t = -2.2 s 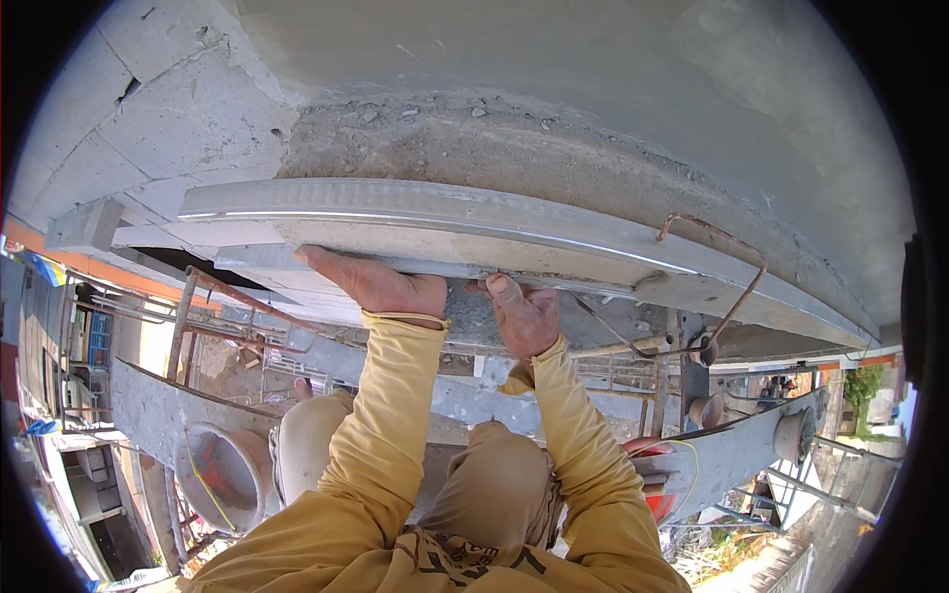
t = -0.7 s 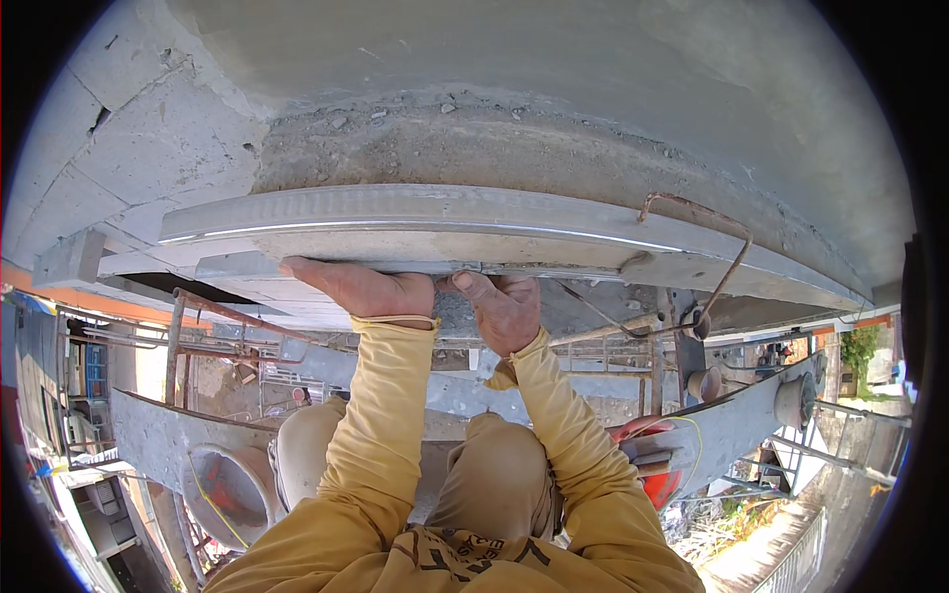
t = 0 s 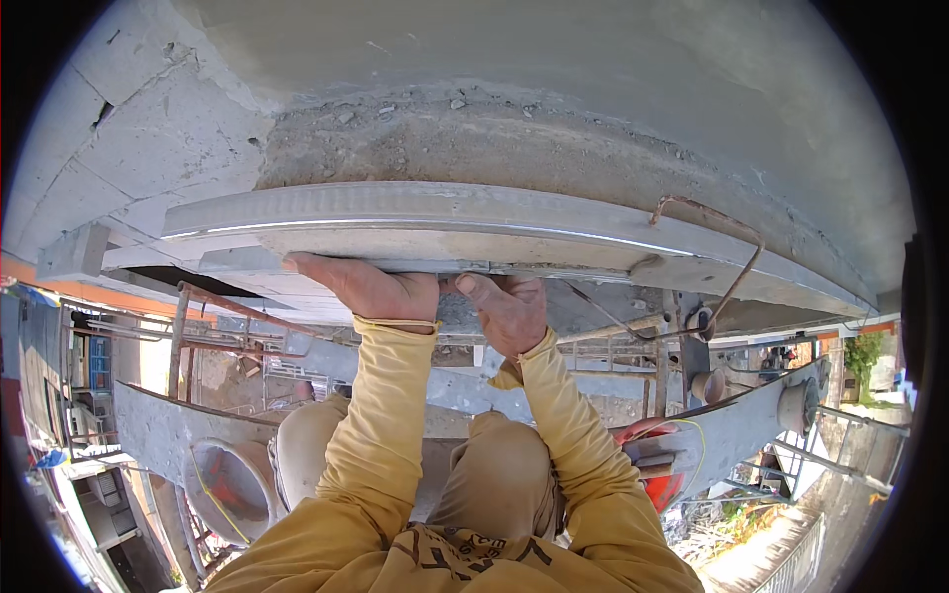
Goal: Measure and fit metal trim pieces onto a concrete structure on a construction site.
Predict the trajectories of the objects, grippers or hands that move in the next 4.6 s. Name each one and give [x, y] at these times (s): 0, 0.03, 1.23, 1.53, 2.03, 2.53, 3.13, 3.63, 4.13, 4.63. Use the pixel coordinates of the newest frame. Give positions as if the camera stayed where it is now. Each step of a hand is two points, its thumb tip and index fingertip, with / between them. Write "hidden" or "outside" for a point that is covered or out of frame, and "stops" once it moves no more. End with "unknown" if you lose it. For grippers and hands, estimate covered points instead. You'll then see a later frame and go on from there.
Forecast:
left hand: [282, 258]/[318, 194] [282, 258]/[318, 195] [353, 258]/[408, 214] [353, 255]/[410, 215] [380, 259]/[421, 224] [449, 286]/[451, 263] [452, 273]/[457, 250] [447, 269]/[451, 236] [440, 268]/[446, 235] [433, 261]/[446, 225]
right hand: [464, 283]/[464, 254] [464, 283]/[463, 254] [491, 268]/[488, 246] [492, 268]/[494, 243] [491, 269]/[491, 247] [484, 275]/[478, 256] [507, 280]/[490, 266] [501, 279]/[483, 259] [497, 278]/[474, 258] [499, 277]/[477, 263]

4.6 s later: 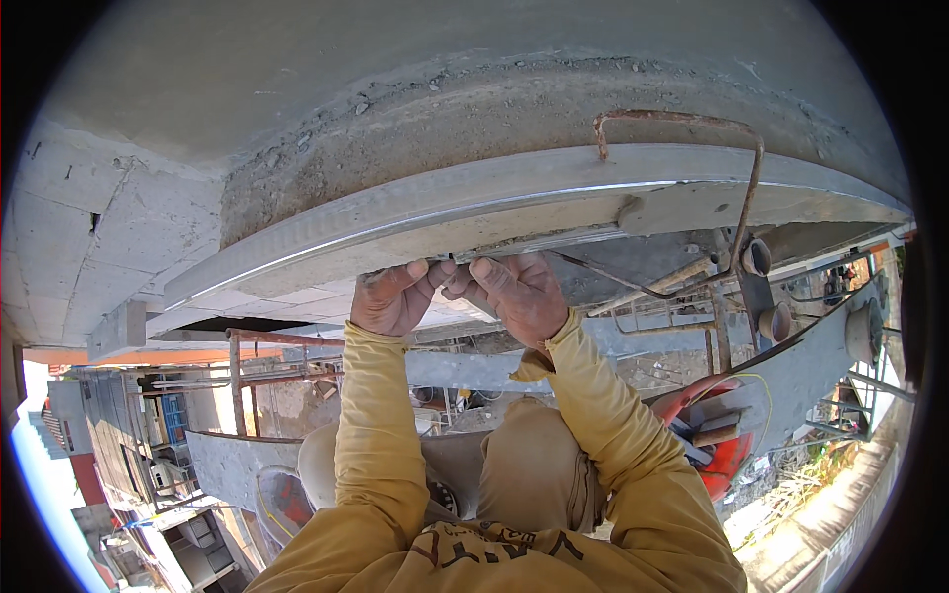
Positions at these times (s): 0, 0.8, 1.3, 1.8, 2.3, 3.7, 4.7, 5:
short gray metal trim piece: [311, 282] [310, 283] [314, 277] [334, 260] [367, 245] [328, 281] [349, 276] [345, 275]
red-handled trowel: hidden hidden hidden hidden hidden [698, 466] [574, 341] [507, 282]
left hand: [411, 262]/[421, 221] [419, 268]/[420, 224] [424, 268]/[426, 223] [360, 243]/[399, 203] [337, 235]/[368, 187] [387, 267]/[408, 215] [456, 254]/[441, 222] [466, 262]/[459, 244]
right hand: [480, 262]/[458, 253] [460, 268]/[454, 239] [464, 269]/[458, 254] [489, 336]/[501, 299] [719, 443]/[719, 436] [690, 461]/[697, 457] [566, 352]/[575, 319] [499, 294]/[512, 269]

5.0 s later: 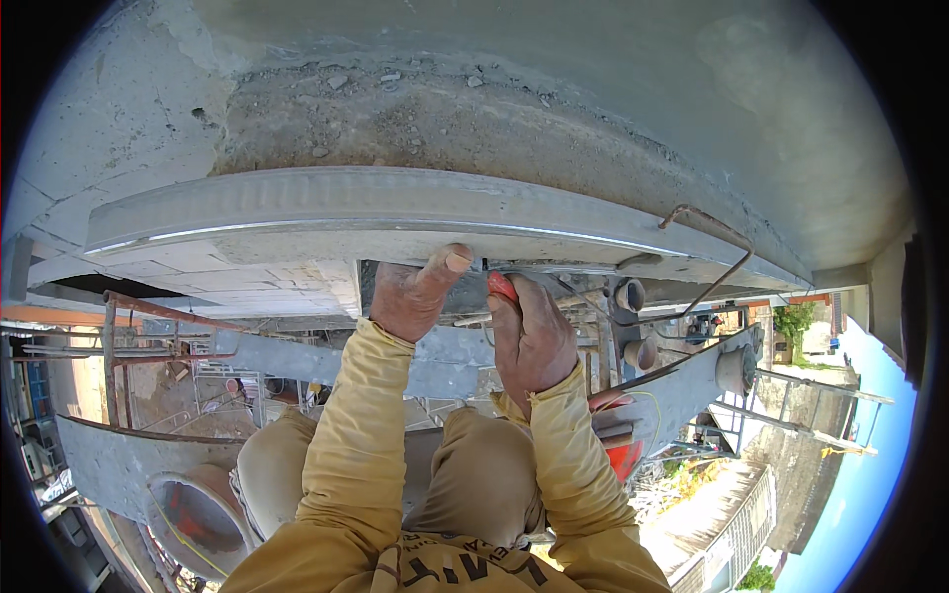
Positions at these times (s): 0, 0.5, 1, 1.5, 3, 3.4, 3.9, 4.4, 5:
short gray metal trim piece: [319, 252] [320, 255] [319, 253] [322, 254] [324, 253] [322, 251] [321, 255] [323, 254] [313, 274]
red-handled trowel: [503, 294] [491, 288] [499, 296] [506, 302] [517, 298] [518, 300] [527, 299] [537, 300] [652, 434]
left hand: [470, 267]/[462, 247] [466, 271]/[459, 236] [457, 256]/[465, 245] [454, 251]/[451, 232] [442, 247]/[435, 221] [451, 250]/[439, 230] [426, 250]/[437, 214] [424, 249]/[430, 208] [400, 262]/[399, 210]
right hand: [494, 304]/[509, 282] [491, 298]/[506, 277] [491, 296]/[493, 281] [488, 290]/[482, 284] [484, 296]/[474, 289] [486, 288]/[466, 291] [489, 286]/[465, 292] [491, 288]/[473, 295] [662, 419]/[664, 410]

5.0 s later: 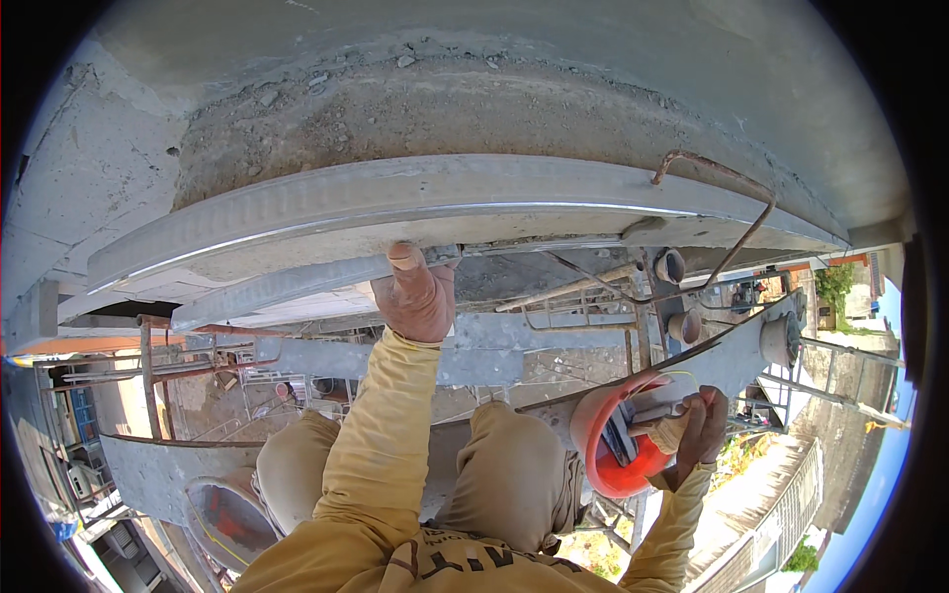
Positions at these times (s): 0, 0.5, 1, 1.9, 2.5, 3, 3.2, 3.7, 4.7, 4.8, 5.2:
short gray metal trim piece: [304, 282] [304, 286] [306, 283] [309, 278] [299, 277] [311, 273] [293, 277] [287, 284] [264, 302] [286, 287] [323, 266]
red-handled trowel: [679, 425] [656, 443] [654, 462] hidden hidden hidden hidden [648, 455] stops
left hand: [381, 260]/[388, 207] [373, 258]/[388, 215] [402, 251]/[390, 211] [382, 259]/[415, 195] [435, 242]/[375, 239] [452, 246]/[362, 250] [434, 247]/[342, 237] [421, 251]/[362, 229] [319, 282]/[345, 231] [347, 271]/[356, 225] [332, 235]/[357, 195]
right hand: [698, 403]/[701, 392] [699, 459]/[694, 457] [676, 478]/[683, 479] [489, 278]/[476, 261] [461, 265]/[442, 238] [453, 266]/[430, 240] [452, 264]/[427, 242] [455, 263]/[434, 249] [423, 257]/[426, 242] [435, 253]/[437, 240] [492, 333]/[494, 325]

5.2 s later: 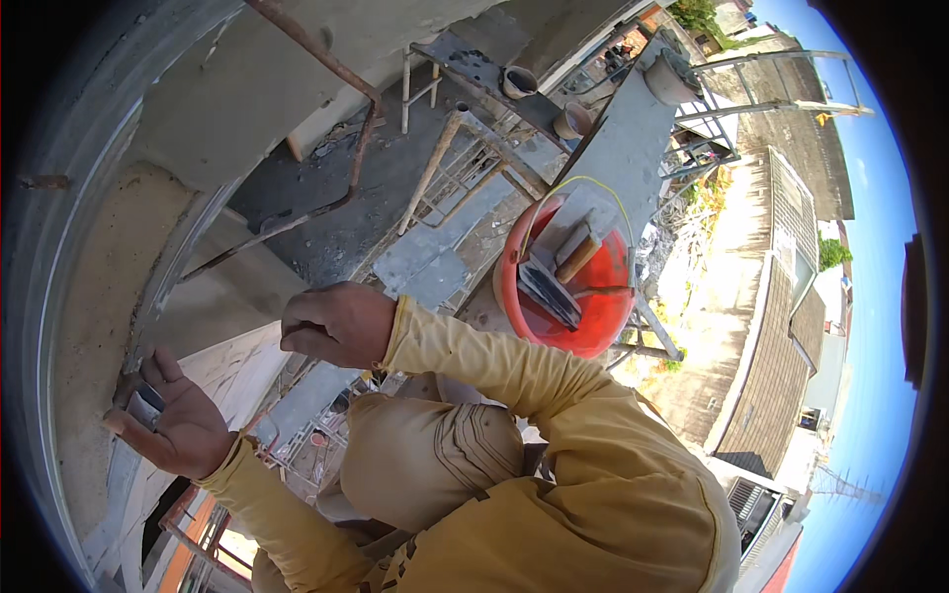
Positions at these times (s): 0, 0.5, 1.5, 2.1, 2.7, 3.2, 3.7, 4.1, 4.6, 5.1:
short gray metal trim piece: [130, 445] [131, 407] [147, 417] [162, 396] [159, 398] [162, 394] [153, 404] [144, 415] [150, 405] [169, 452]
red-handled trowel: [596, 292] [602, 291] [469, 228] [183, 350] [186, 349] [178, 355] [170, 364] [180, 358] [180, 352] [442, 260]
left hand: [111, 425]/[104, 369] [100, 416]/[95, 355] [153, 392]/[131, 348] [163, 364]/[152, 330] [160, 367]/[150, 331] [176, 354]/[146, 331] [159, 364]/[139, 333] [128, 399]/[126, 335] [145, 382]/[137, 331] [173, 376]/[161, 328]
right hand: [295, 344]/[298, 330] [621, 304]/[623, 293] [490, 244]/[488, 220] [208, 348]/[196, 325] [209, 345]/[200, 320] [201, 354]/[190, 325] [189, 361]/[192, 332] [205, 356]/[205, 331] [210, 349]/[198, 321] [458, 274]/[448, 250]

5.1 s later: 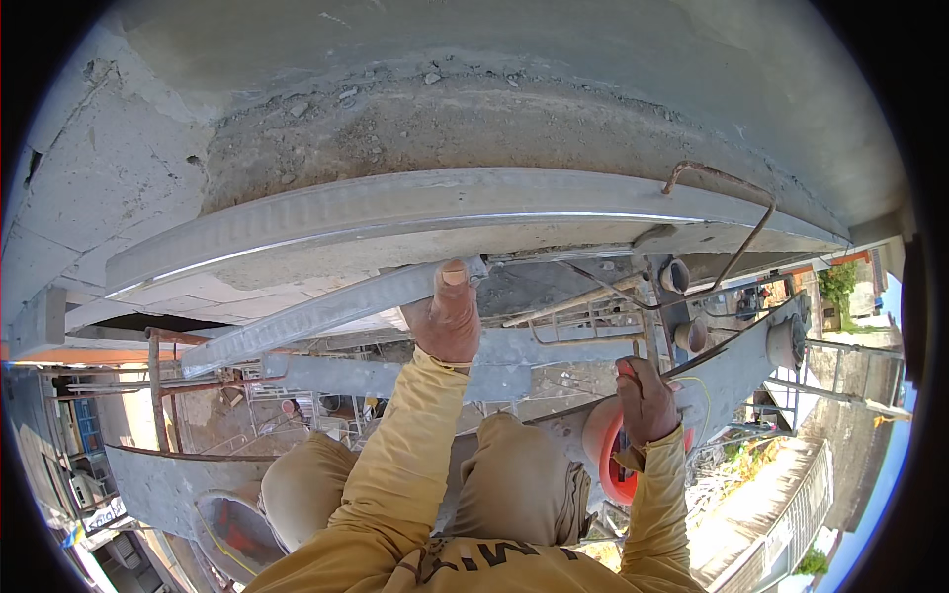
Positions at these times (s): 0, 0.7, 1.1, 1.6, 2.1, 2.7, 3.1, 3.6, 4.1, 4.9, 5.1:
short gray metal trim piece: [329, 311] [331, 307] [333, 298] [320, 285] [324, 277] [326, 275] [319, 275] stops
red-handled trowel: [629, 368] [676, 447] [662, 465] hidden hidden hidden hidden hidden hidden hidden hidden
left hand: [425, 277]/[425, 236] [437, 270]/[406, 241] [457, 272]/[415, 230] [434, 257]/[425, 228] [445, 259]/[451, 223] [440, 254]/[442, 214] [424, 260]/[421, 209] [432, 245]/[448, 218] [380, 269]/[342, 226] [377, 270]/[348, 220] [435, 247]/[336, 254]
right hand: [626, 382]/[629, 365] [700, 433]/[703, 424] [699, 457]/[714, 458] [530, 336]/[527, 322] [499, 272]/[483, 248] [490, 273]/[486, 233] [492, 273]/[482, 237] [487, 270]/[474, 235] [479, 265]/[463, 263] [485, 269]/[474, 246] [477, 273]/[470, 248]

